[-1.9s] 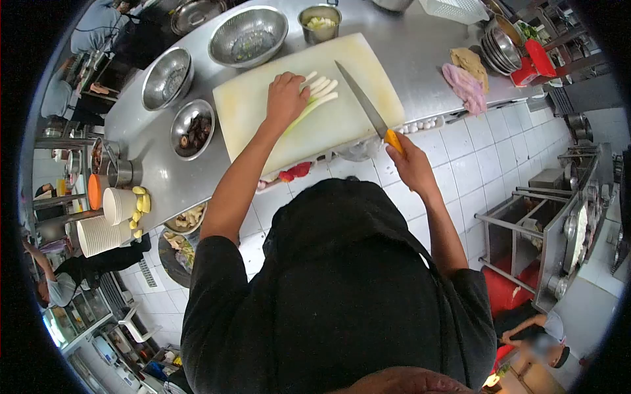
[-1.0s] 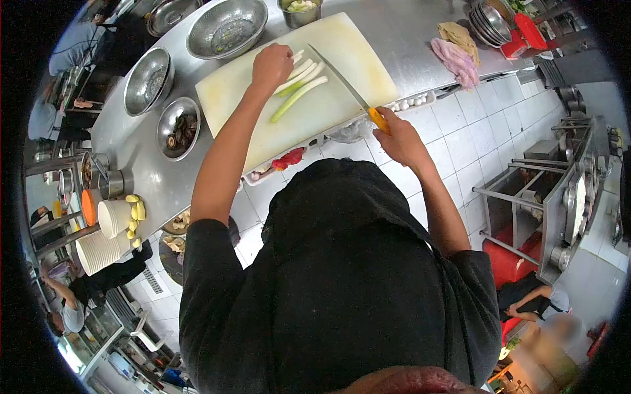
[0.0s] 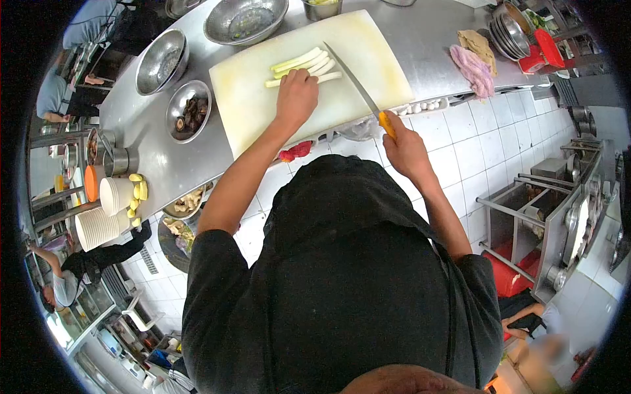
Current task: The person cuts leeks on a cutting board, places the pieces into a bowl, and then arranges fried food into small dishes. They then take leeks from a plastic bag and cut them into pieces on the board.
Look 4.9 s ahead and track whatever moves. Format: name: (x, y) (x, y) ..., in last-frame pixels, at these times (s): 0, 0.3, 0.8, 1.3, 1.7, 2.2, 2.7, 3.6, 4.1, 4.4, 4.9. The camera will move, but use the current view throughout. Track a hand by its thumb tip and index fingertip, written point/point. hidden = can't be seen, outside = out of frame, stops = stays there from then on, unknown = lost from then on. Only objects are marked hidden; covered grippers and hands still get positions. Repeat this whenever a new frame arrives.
knife with orange handle: (364, 94) (357, 95) (352, 98) (354, 98) (350, 111) (341, 112) (342, 110) (346, 98) (336, 119) (336, 117) (323, 94)
left hand: (316, 86)/(315, 79) (309, 61)/(304, 54) (304, 63)/(302, 61) (305, 66)/(304, 63) (310, 69)/(308, 67) (308, 72)/(308, 69) (308, 72)/(309, 69) (299, 70)/(298, 66) (298, 76)/(297, 74) (299, 77)/(298, 72) (300, 76)/(300, 69)
right hand: (388, 137)/(390, 112) (380, 137)/(380, 113) (374, 141)/(377, 116) (369, 134)/(376, 119) (370, 154)/(378, 139) (361, 158)/(370, 144) (360, 156)/(371, 149) (356, 135)/(369, 130) (349, 161)/(362, 153) (346, 160)/(361, 155) (327, 119)/(342, 114)

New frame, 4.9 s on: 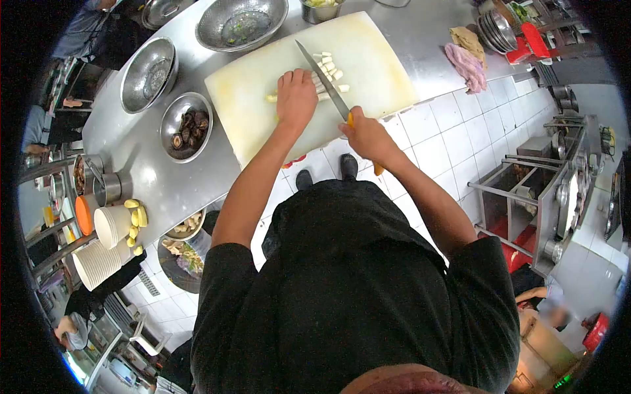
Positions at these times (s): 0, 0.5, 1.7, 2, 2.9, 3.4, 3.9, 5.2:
knife with orange handle: (337, 101) (351, 125) (342, 110) (345, 128) (322, 121) (331, 111) (324, 132) (331, 108)
left hand: (310, 82)/(308, 75) (300, 85)/(298, 82) (300, 86)/(297, 77) (291, 88)/(288, 80) (296, 88)/(294, 84) (283, 83)/(279, 75) (279, 84)/(277, 80) (273, 89)/(271, 84)
right hand: (344, 127)/(357, 121) (370, 167)/(382, 162) (354, 135)/(363, 131) (362, 168)/(371, 160) (336, 144)/(340, 142) (342, 141)/(349, 132) (340, 164)/(345, 158) (342, 131)/(347, 125)

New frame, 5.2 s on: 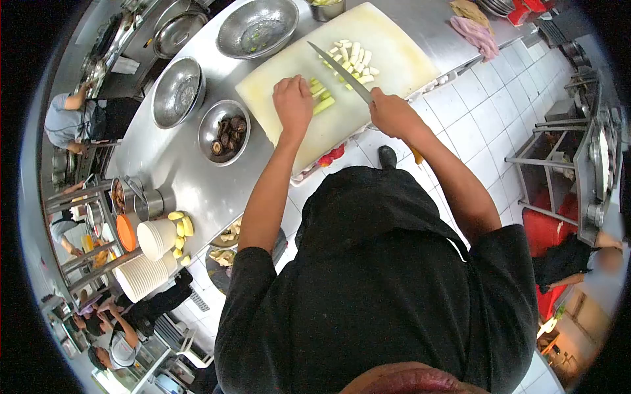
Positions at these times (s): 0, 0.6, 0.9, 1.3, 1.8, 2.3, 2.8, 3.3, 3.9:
knife with orange handle: (361, 91) (356, 128) (358, 134) (356, 134) (355, 131) (385, 101) (408, 38) (421, 26) (421, 26)
bunch of white and green leeks: (335, 77) (338, 75) (337, 75) (339, 76) (341, 75) (341, 69) (341, 69) (339, 79) (324, 48)
left hand: (303, 82)/(300, 79) (306, 96)/(302, 91) (315, 105)/(308, 95) (317, 113)/(311, 104) (317, 111)/(313, 105) (303, 105)/(294, 97) (321, 79)/(298, 74) (334, 53)/(322, 48) (322, 30)/(325, 26)
right hand: (376, 108)/(379, 103) (379, 150)/(385, 146) (387, 159)/(393, 155) (388, 160)/(394, 156) (384, 159)/(389, 155) (405, 125)/(410, 118) (417, 66)/(422, 49) (350, 81)/(331, 40) (333, 40)/(320, 29)

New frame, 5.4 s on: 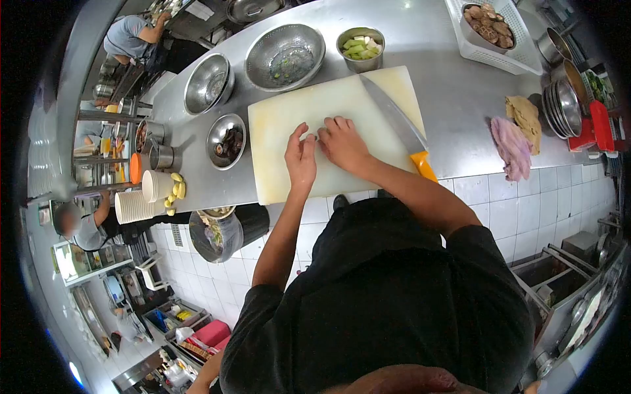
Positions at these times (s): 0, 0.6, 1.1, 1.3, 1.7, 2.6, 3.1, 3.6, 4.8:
left hand: (311, 136)/(306, 124) (329, 153)/(318, 138) (342, 145)/(341, 134) (339, 139)/(339, 132) (333, 133)/(329, 129) (340, 85)/(339, 81) (352, 88)/(350, 82) (374, 209)/(379, 196) (458, 298)/(452, 290)
right hand: (324, 146)/(325, 135) (330, 90)/(336, 95) (358, 16)/(354, 24) (363, 27)/(361, 31) (348, 131)/(345, 120) (342, 89)/(345, 82) (468, 69)/(465, 56) (484, 318)/(483, 317) (536, 302)/(537, 303)

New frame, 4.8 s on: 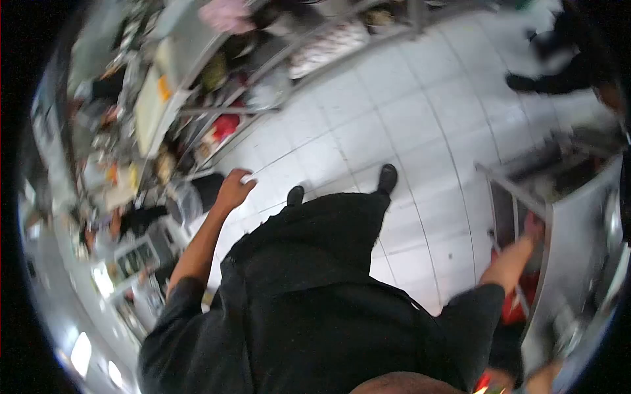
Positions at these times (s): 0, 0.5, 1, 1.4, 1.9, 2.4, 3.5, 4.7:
round steel pot: hidden (520, 245) (388, 217) (169, 179) (127, 172) (124, 165) stops
clear plastic bag of leeks: hidden (530, 250) (398, 212) (168, 164) (122, 167) (113, 159) (94, 177) (104, 178)
left hand: (254, 183)/(250, 175) (254, 193)/(249, 185) (230, 207)/(229, 200) (186, 220)/(188, 217) (139, 205)/(141, 202) (119, 161)/(110, 164) (109, 175)/(115, 168) (96, 174)/(99, 171)
right hand: (536, 210)/(541, 213) (507, 246)/(507, 257) (389, 232)/(394, 229) (180, 174)/(183, 171) (129, 163)/(130, 161) (125, 156)/(130, 153) (85, 171)/(86, 169) (94, 176)/(96, 172)

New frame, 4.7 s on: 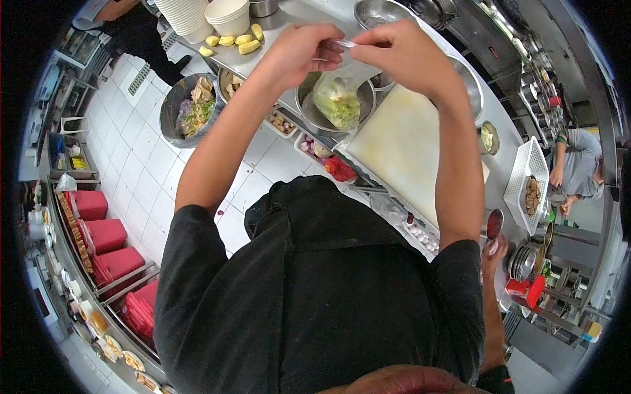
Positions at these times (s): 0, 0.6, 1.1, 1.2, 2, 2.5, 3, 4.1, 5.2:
round steel pot: (335, 102) (335, 102) (335, 102) (335, 102) (342, 105) (341, 105) (349, 102) stops
clear plastic bag of leeks: (338, 94) (355, 92) (350, 99) (349, 101) (349, 87) (358, 80) (363, 82) (371, 82) (368, 64)
left hand: (338, 27)/(343, 40) (334, 15)/(334, 24) (356, 20)/(347, 28) (355, 23)/(348, 31) (320, 113)/(305, 102) (319, 115)/(307, 100) (321, 102)/(309, 78) (375, 119)/(378, 96) (342, 18)/(349, 10)
right hand: (357, 51)/(355, 46) (344, 51)/(347, 50) (326, 81)/(325, 79) (329, 85)/(328, 82) (343, 79)/(343, 79) (343, 77)/(345, 72) (363, 76)/(366, 68) (366, 74)/(368, 69) (442, 160)/(445, 152)

